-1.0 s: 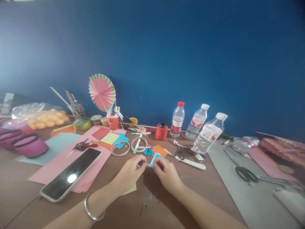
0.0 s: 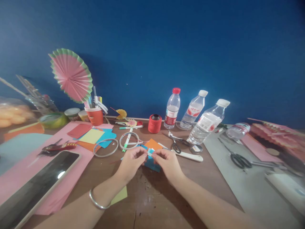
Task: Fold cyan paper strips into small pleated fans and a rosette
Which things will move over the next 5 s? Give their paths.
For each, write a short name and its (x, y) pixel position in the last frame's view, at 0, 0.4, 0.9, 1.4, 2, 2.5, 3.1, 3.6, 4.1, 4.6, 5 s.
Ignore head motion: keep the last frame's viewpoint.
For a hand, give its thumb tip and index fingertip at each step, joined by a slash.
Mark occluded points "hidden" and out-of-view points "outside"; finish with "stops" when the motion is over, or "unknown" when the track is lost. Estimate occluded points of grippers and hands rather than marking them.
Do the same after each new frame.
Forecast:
narrow light blue paper strip: (150, 154) (149, 156) (150, 155) (150, 156) (152, 166) (148, 165) (147, 165) (149, 161) (145, 168) (149, 161) (150, 161)

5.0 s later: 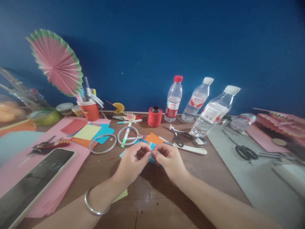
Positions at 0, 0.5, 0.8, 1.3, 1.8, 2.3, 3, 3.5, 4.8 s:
narrow light blue paper strip: (150, 157) (150, 163) (153, 158) (153, 153) (153, 152) (154, 153) (153, 151) (159, 142) (156, 144)
left hand: (150, 153)/(150, 153) (150, 153)/(151, 154) (151, 154)/(151, 156) (152, 152)/(152, 151) (153, 153)/(153, 152) (152, 154)/(153, 152) (148, 148)/(149, 152) (126, 135)/(118, 132) (153, 152)/(153, 152)
right hand: (154, 152)/(154, 155) (155, 153)/(155, 156) (155, 156)/(155, 158) (155, 151)/(154, 154) (155, 152)/(154, 155) (157, 153)/(157, 156) (158, 150)/(158, 153) (168, 141)/(169, 145) (159, 142)/(159, 145)

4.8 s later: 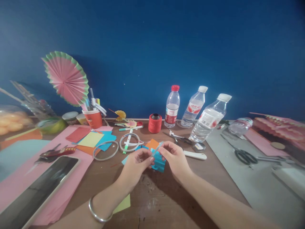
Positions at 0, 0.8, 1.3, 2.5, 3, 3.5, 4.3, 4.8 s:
narrow light blue paper strip: (156, 150) (148, 157) (147, 158) (146, 152) (152, 156) (151, 156) (153, 157) (154, 159)
cyan paper square with pale edging: (158, 162) (156, 161) (155, 161) (153, 161) (155, 168) (154, 168) (157, 169) (157, 170)
left hand: (154, 157)/(154, 157) (148, 160)/(151, 146) (147, 166)/(152, 146) (146, 158)/(149, 149) (151, 162)/(156, 155) (152, 161)/(154, 153) (154, 161)/(155, 159) (155, 163)/(155, 160)
right hand: (159, 148)/(160, 150) (160, 154)/(163, 135) (161, 155)/(161, 136) (165, 147)/(161, 147) (156, 154)/(156, 160) (156, 155)/(155, 160) (156, 157)/(157, 161) (158, 158)/(158, 162)

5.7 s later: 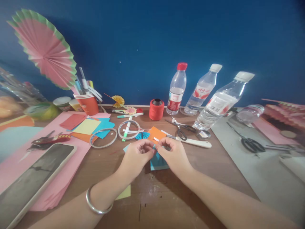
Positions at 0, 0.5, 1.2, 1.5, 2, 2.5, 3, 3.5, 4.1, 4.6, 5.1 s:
narrow light blue paper strip: (154, 147) (155, 147) (153, 146) (151, 141) (152, 140) (153, 140) (153, 140) (153, 141) (155, 140) (154, 143) (155, 143)
cyan paper square with pale edging: (158, 160) (158, 160) (155, 159) (150, 151) (152, 150) (154, 149) (155, 149) (155, 151) (156, 150) (156, 154) (156, 154)
left hand: (156, 151)/(156, 149) (155, 151)/(156, 148) (152, 146)/(153, 150) (145, 139)/(147, 142) (146, 139)/(147, 141) (148, 140)/(149, 139) (149, 139)/(150, 144) (148, 140)/(150, 142) (149, 141)/(149, 143) (149, 145)/(147, 149) (150, 145)/(148, 148)
right hand: (158, 147)/(159, 151) (159, 147)/(159, 151) (158, 147)/(156, 150) (157, 144)/(157, 145) (159, 141)/(159, 143) (159, 140)/(158, 142) (160, 139)/(160, 142) (159, 139)/(159, 143) (160, 139)/(160, 142) (160, 142)/(160, 145) (161, 142)/(160, 145)

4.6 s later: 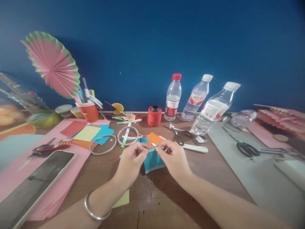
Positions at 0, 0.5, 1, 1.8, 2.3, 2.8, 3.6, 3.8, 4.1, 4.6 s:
narrow light blue paper strip: (152, 149) (153, 149) (152, 149) (152, 150) (152, 149) (152, 149) (151, 152) (151, 152) (152, 149) (143, 139)
cyan paper square with pale edging: (154, 160) (154, 160) (153, 160) (154, 160) (153, 158) (153, 158) (155, 159) (156, 160) (156, 160) (151, 145)
left hand: (148, 151)/(145, 154) (148, 151)/(147, 154) (148, 150)/(146, 153) (148, 151)/(146, 154) (149, 150)/(147, 154) (150, 151)/(146, 156) (151, 155)/(144, 156) (150, 154)/(143, 155) (150, 152)/(143, 154) (140, 143)/(137, 141)
right hand: (158, 148)/(158, 151) (158, 148)/(158, 151) (159, 149)/(159, 151) (160, 148)/(160, 152) (158, 147)/(159, 147) (157, 147)/(160, 146) (156, 150)/(163, 145) (157, 150)/(162, 144) (160, 144)/(162, 146) (161, 141)/(163, 137)

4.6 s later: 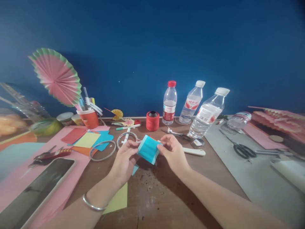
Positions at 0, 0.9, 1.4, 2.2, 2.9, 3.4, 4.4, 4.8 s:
narrow light blue paper strip: (142, 144) (141, 158) (141, 158) (141, 157) stops
left hand: (139, 148)/(136, 146) (143, 150)/(144, 146) (143, 149)/(144, 149) (144, 151)/(142, 148) (143, 148)/(142, 150) (143, 148)/(142, 147) (142, 149)/(144, 146) (143, 150)/(144, 148)
right hand: (159, 145)/(161, 142) (156, 149)/(155, 146) (156, 149)/(156, 147) (155, 150)/(154, 145) (156, 148)/(155, 147) (156, 148)/(156, 148) (157, 148)/(155, 147) (154, 153)/(154, 146)

